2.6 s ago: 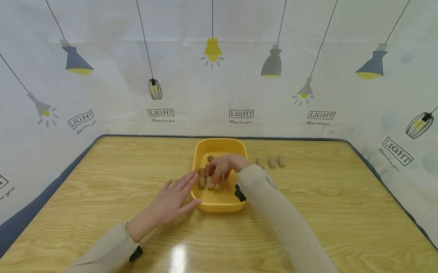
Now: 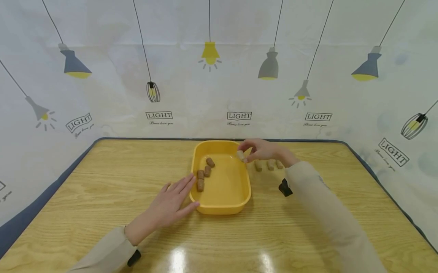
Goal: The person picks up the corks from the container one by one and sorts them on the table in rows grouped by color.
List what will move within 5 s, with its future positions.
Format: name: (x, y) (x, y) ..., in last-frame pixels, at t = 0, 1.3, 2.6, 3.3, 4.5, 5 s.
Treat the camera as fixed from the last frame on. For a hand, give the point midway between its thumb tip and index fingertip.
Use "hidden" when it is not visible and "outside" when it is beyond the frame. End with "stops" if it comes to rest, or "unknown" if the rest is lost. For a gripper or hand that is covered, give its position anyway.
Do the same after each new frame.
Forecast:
light tan cork: (241, 155) (291, 161) stops
right hand: (240, 154) (287, 158) (289, 161) (287, 155) (236, 133) (215, 139)

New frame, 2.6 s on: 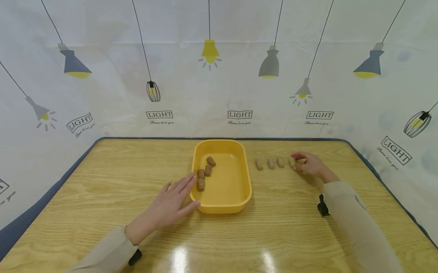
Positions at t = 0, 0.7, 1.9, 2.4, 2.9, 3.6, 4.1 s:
right hand: (290, 160) (288, 154) (236, 132) (215, 138) (207, 148) (210, 157) (212, 161)

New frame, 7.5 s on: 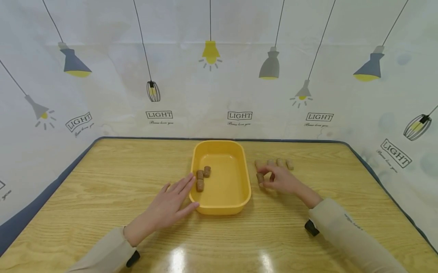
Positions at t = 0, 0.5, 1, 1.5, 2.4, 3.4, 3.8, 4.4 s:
right hand: (257, 176) (259, 178) (260, 180) (259, 179) (232, 150) (207, 155) (209, 163) (208, 170)

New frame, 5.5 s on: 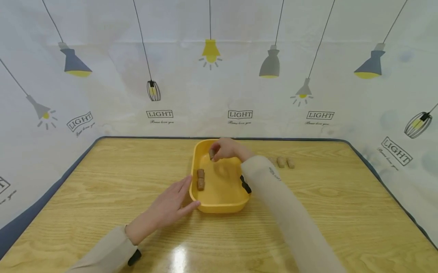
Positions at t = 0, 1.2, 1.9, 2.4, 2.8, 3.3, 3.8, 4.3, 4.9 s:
dark brown cork: (212, 154) (238, 161) (260, 163) (274, 170) (277, 177) (276, 179) stops
right hand: (213, 158) (237, 162) (258, 163) (270, 168) (274, 174) (273, 178) (271, 178) (272, 178) (271, 168)

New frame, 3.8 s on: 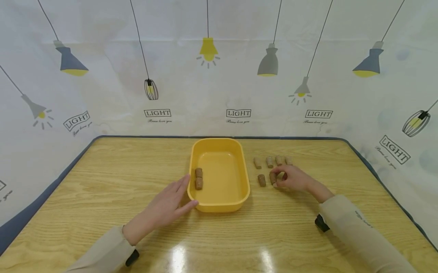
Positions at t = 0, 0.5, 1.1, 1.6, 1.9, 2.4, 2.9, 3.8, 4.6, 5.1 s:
right hand: (270, 177) (270, 177) (270, 167) (255, 152) (244, 146) (223, 146) (208, 150) (199, 159) (200, 169) (200, 171)

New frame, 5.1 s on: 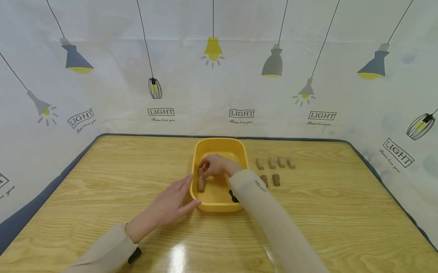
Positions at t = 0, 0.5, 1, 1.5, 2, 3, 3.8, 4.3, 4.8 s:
dark brown cork: (201, 172) (201, 172) (204, 162) (212, 155) (226, 157) (251, 159) (278, 165) (283, 173) (286, 177)
right hand: (202, 170) (203, 171) (206, 164) (213, 157) (225, 159) (250, 162) (275, 167) (281, 172) (284, 175)

